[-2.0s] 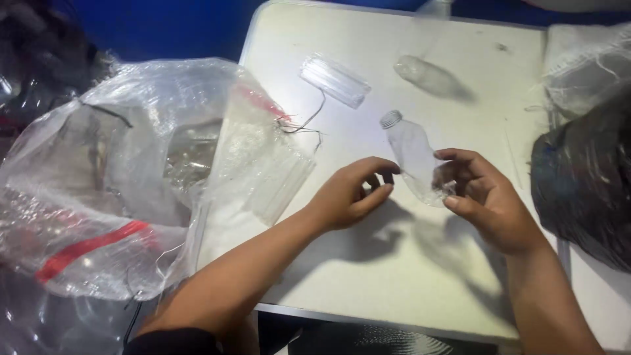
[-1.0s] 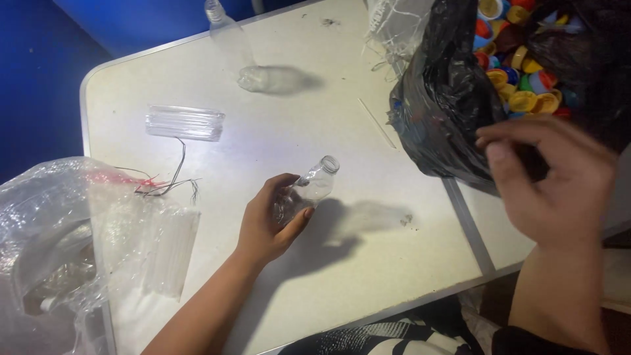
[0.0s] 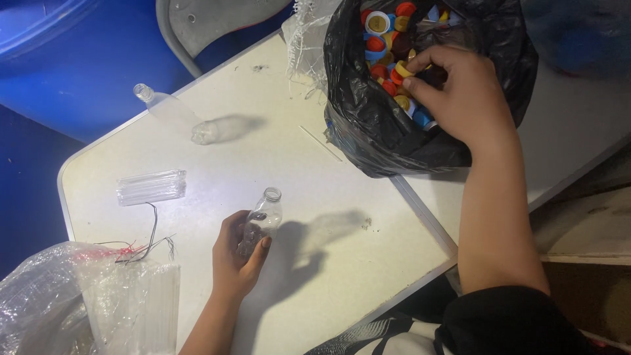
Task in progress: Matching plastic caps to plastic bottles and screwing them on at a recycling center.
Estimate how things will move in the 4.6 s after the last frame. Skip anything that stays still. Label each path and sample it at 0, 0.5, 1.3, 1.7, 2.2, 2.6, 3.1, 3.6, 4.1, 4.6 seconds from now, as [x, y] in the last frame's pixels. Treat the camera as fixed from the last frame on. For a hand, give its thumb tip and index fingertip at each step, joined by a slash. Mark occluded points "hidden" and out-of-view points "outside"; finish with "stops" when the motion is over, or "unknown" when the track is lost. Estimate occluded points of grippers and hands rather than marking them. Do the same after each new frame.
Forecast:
small clear plastic bottle: [258, 225] [258, 224] [253, 221] [254, 222] [255, 223] [254, 223] [247, 220] [218, 220] [217, 222] [226, 222]
red bottle cap: hidden hidden hidden hidden hidden [397, 28] [352, 49] [246, 184] [253, 191] [249, 196]
left hand: [267, 235]/[250, 213] [267, 235]/[248, 212] [258, 237]/[243, 209] [256, 238]/[242, 211] [257, 240]/[244, 212] [258, 240]/[244, 212] [255, 234]/[233, 209] [228, 240]/[198, 211] [224, 239]/[198, 214] [229, 240]/[205, 212]
right hand: [406, 86]/[413, 72] [422, 75]/[419, 38] [396, 52]/[399, 28] [394, 51]/[396, 31] [392, 52]/[398, 21] [393, 41]/[385, 28] [356, 66]/[358, 50] [254, 197]/[239, 186] [262, 201]/[248, 185] [259, 202]/[245, 189]

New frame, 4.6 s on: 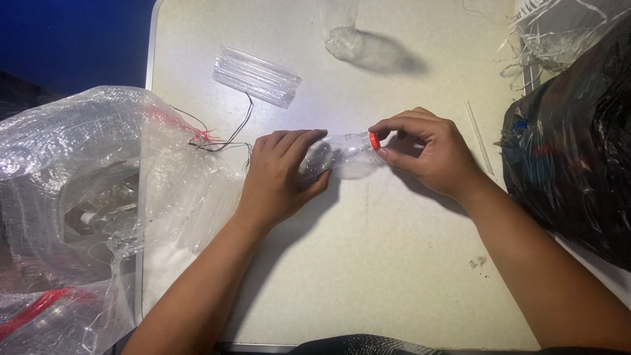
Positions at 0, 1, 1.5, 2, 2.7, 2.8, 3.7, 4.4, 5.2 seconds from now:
small clear plastic bottle: [335, 154] [333, 160] [320, 151] [362, 146] outside outside outside hidden hidden
red bottle cap: [375, 141] [375, 143] [350, 118] [377, 107] hidden hidden outside hidden hidden
white woven sack: [562, 35] [562, 35] [562, 35] [562, 35] [562, 35] [562, 35] outside hidden hidden
left hand: [326, 174]/[321, 132] [331, 179]/[329, 140] [336, 173]/[314, 132] [344, 182]/[336, 142] [539, 48]/[562, 26] [568, 19]/outside outside [403, 119]/[431, 77] outside
right hand: [382, 153]/[376, 130] [370, 150]/[378, 146] [357, 175]/[353, 144] [370, 175]/[357, 147] outside unknown

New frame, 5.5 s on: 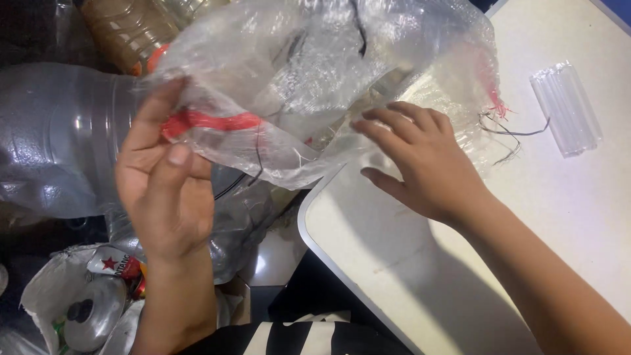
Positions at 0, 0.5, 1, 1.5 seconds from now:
translucent sack with red stripe: [320, 89] [268, 102] [321, 99] [309, 100]
left hand: [194, 152]/[187, 91] [154, 183]/[86, 116] [246, 140]/[180, 85] [208, 95]/[232, 84]
right hand: [368, 177]/[364, 121] [367, 214]/[364, 186] [450, 103]/[475, 77] [347, 99]/[371, 59]

